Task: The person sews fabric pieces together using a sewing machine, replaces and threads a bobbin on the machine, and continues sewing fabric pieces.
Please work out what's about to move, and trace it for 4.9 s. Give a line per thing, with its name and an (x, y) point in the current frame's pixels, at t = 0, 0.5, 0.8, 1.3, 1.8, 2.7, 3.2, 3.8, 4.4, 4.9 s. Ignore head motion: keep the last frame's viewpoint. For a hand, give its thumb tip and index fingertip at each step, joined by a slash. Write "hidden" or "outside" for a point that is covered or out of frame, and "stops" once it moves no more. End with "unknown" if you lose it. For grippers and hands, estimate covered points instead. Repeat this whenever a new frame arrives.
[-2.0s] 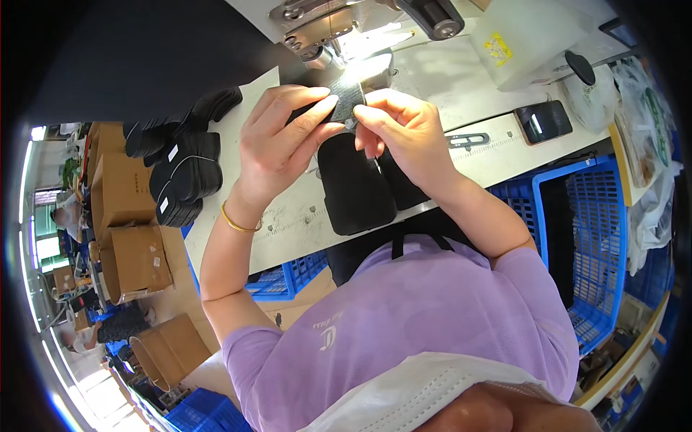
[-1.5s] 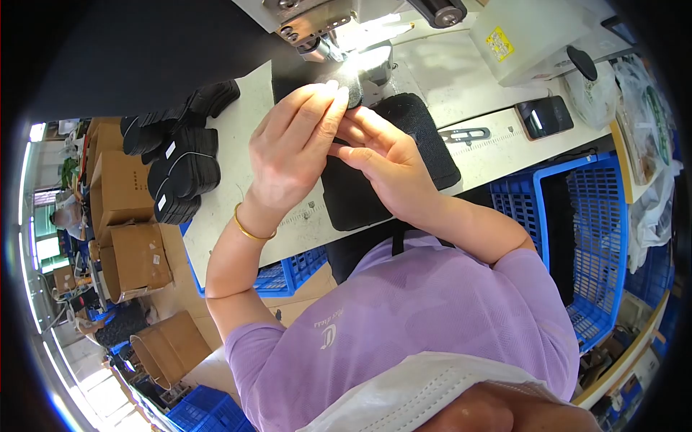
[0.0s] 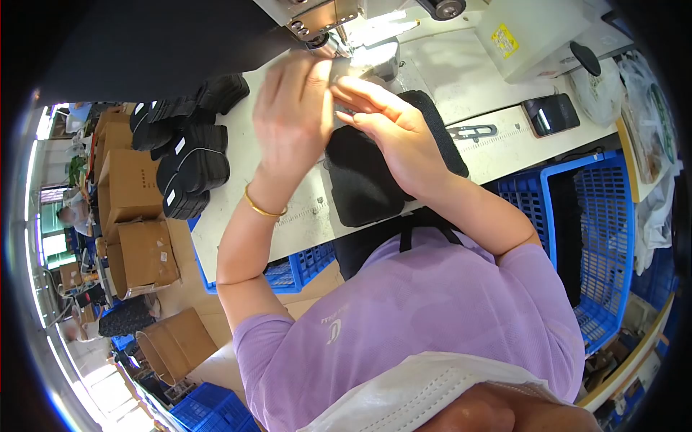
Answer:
black leather piece with mesh backing: (333, 76) (332, 84) (333, 102) (328, 96) (286, 82) (301, 53) (327, 92) (321, 78) (335, 91) hidden
black mesh fabric piece: (432, 135) (432, 135) (432, 135) (432, 135) (432, 135) (432, 135) (432, 135) (432, 135) (432, 135) (408, 142)
left hand: (320, 83)/(327, 61) (344, 116)/(362, 91) (353, 142)/(366, 129) (348, 130)/(357, 116) (334, 108)/(341, 88) (310, 90)/(321, 61) (331, 135)/(345, 101) (353, 122)/(354, 94) (337, 110)/(301, 71) (300, 20)/(298, 7)
right hand: (355, 115)/(338, 82) (380, 120)/(366, 108) (383, 132)/(381, 138) (382, 120)/(382, 135) (368, 83)/(360, 103) (375, 98)/(363, 108) (354, 129)/(357, 140) (366, 101)/(349, 116) (376, 102)/(364, 98) (417, 152)/(432, 108)

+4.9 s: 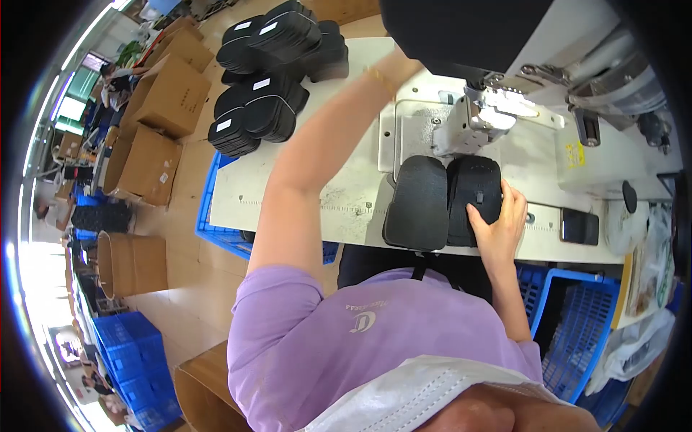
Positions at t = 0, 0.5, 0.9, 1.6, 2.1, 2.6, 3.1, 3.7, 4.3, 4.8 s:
black leather piece: (417, 203) (422, 203) (434, 172) (425, 152) (446, 116) (451, 119) (460, 114) (458, 108) (455, 91) (452, 88)
left hand: (450, 52)/(455, 41) (430, 207)/(422, 164) (443, 167)/(441, 149) (430, 139)/(424, 111) (442, 73)/(442, 69) (449, 72)/(444, 60) (451, 150)/(470, 135) (452, 150)/(474, 134) (451, 134)/(474, 118) (459, 132)/(472, 119)
right hand: (473, 208)/(504, 180) (500, 199)/(523, 181) (476, 185)/(471, 177) (472, 195)/(470, 183) (492, 145)/(478, 152) (490, 144)/(472, 146) (475, 157)/(461, 138) (468, 155)/(451, 143) (466, 137)/(454, 116) (467, 139)/(458, 116)

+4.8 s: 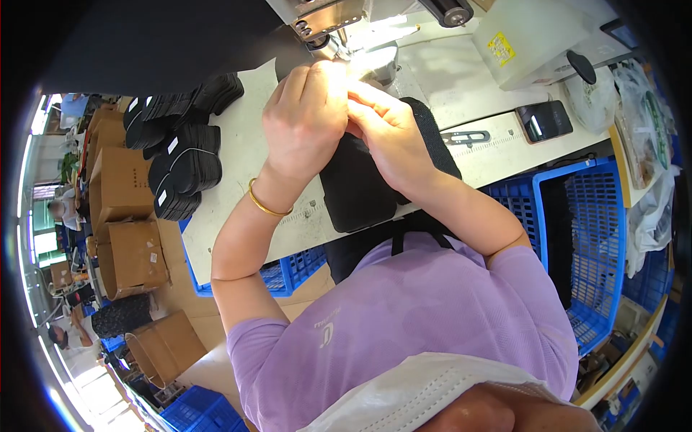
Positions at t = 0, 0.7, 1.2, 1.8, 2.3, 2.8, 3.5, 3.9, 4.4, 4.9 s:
black leather piece: (303, 59) (320, 94) (334, 96) (328, 103) (295, 86) (268, 77) (306, 93) (335, 96) (329, 97) (311, 71)
left hand: (336, 97)/(339, 77) (316, 113)/(337, 78) (348, 125)/(360, 94) (355, 145)/(367, 133) (351, 117)/(351, 98) (330, 94)/(335, 70) (283, 95)/(303, 69) (326, 138)/(342, 100) (357, 148)/(361, 108) (357, 120)/(356, 103)
right hand: (346, 99)/(328, 81) (343, 114)/(323, 110) (384, 122)/(369, 126) (378, 129)/(377, 146) (372, 95)/(364, 117) (367, 92)/(355, 103) (361, 111)/(347, 111) (355, 125)/(352, 135) (370, 114)/(358, 128) (365, 93)/(344, 106)

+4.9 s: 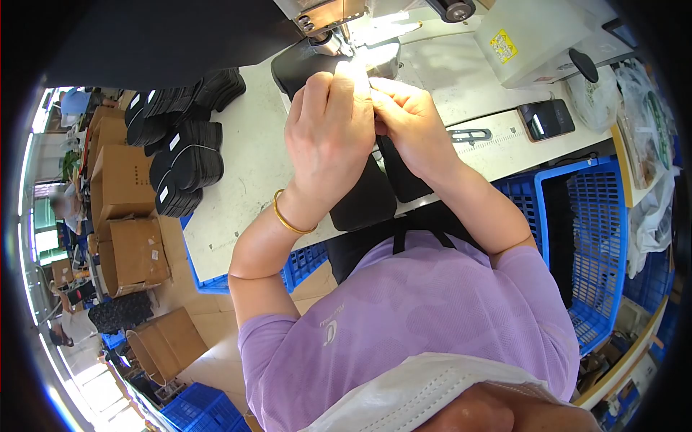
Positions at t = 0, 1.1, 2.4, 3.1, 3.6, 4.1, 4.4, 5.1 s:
black leather piece: (365, 200) (357, 181) (315, 139) (320, 88) (333, 87) (322, 74) (323, 73) (309, 55)
black mesh fabric piece: (405, 173) (411, 143) (374, 143) hidden hidden hidden hidden hidden
left hand: (359, 115)/(358, 98) (356, 177)/(328, 137) (305, 129)/(284, 110) (303, 49)/(300, 36) (351, 97)/(334, 71) (339, 119)/(350, 89) (335, 121)/(348, 91) (333, 102)/(342, 71)
right hand: (367, 89)/(346, 101) (419, 150)/(437, 115) (382, 158)/(380, 148) (370, 86)/(361, 94) (371, 92)/(359, 90) (361, 108)/(336, 102) (357, 109)/(336, 107) (347, 92)/(325, 80)

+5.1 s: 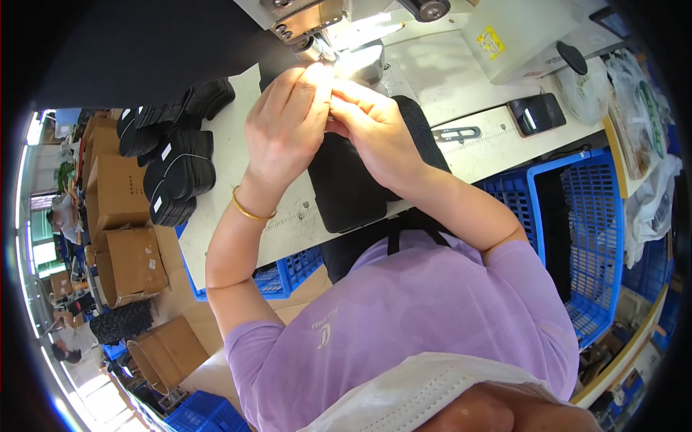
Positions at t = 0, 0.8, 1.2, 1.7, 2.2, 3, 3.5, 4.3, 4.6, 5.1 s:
black leather piece: (292, 63) (289, 60) (324, 100) (318, 102) (315, 108) (254, 81) (268, 85) (317, 98) (322, 89) (301, 72)
black mesh fabric piece: hidden hidden (346, 104) hidden hidden hidden hidden (352, 130) (359, 120) hidden
left hand: (318, 108)/(325, 77) (316, 87)/(319, 68) (314, 98)/(318, 86) (339, 146)/(347, 126) (348, 146)/(356, 133) (316, 95)/(322, 69) (319, 92)/(330, 72) (320, 145)/(335, 108) (332, 133)/(341, 98) (336, 109)/(346, 80)
right hand: (332, 98)/(310, 86) (336, 100)/(317, 86) (335, 120)/(324, 109) (371, 130)/(361, 145) (369, 127)/(370, 146) (352, 95)/(341, 109) (348, 107)/(341, 121) (349, 139)/(335, 128) (360, 127)/(347, 124) (349, 94)/(327, 94)

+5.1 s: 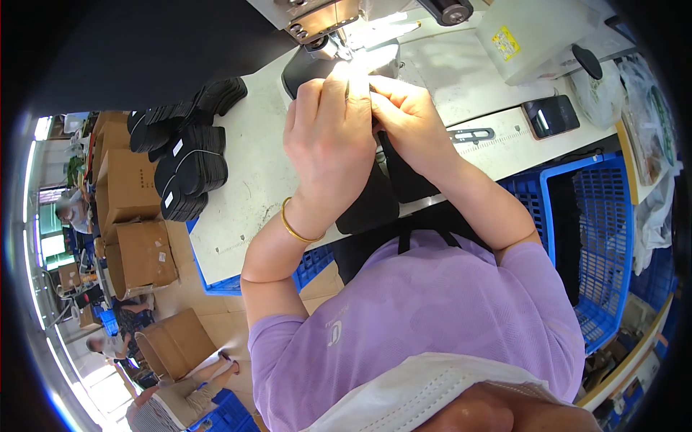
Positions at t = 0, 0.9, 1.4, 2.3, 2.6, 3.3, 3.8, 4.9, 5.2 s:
black leather piece: (316, 70) (300, 174) (348, 201) (319, 172) hidden hidden hidden hidden hidden
black leather piece: (373, 205) (373, 205) (373, 205) (373, 205) (373, 205) (353, 188) (308, 175) (309, 122) (314, 90)
black mesh fabric piece: (409, 173) (409, 173) (409, 173) (409, 173) (409, 173) (395, 155) (376, 174) hidden hidden
left hand: (351, 108)/(361, 79) (307, 142)/(353, 128) (378, 181)/(416, 165) (308, 143)/(342, 132) (276, 23)/(274, 14) (376, 185)/(347, 153) (317, 140)/(308, 125) (313, 94)/(300, 75) (303, 47)/(297, 40)
right hand: (365, 94)/(342, 93) (449, 374)/(462, 416) (455, 371)/(472, 411) (440, 266)/(411, 265) (428, 163)/(433, 135) (422, 157)/(421, 120) (390, 154)/(374, 149) (380, 141)/(370, 148) (375, 89)/(366, 108)

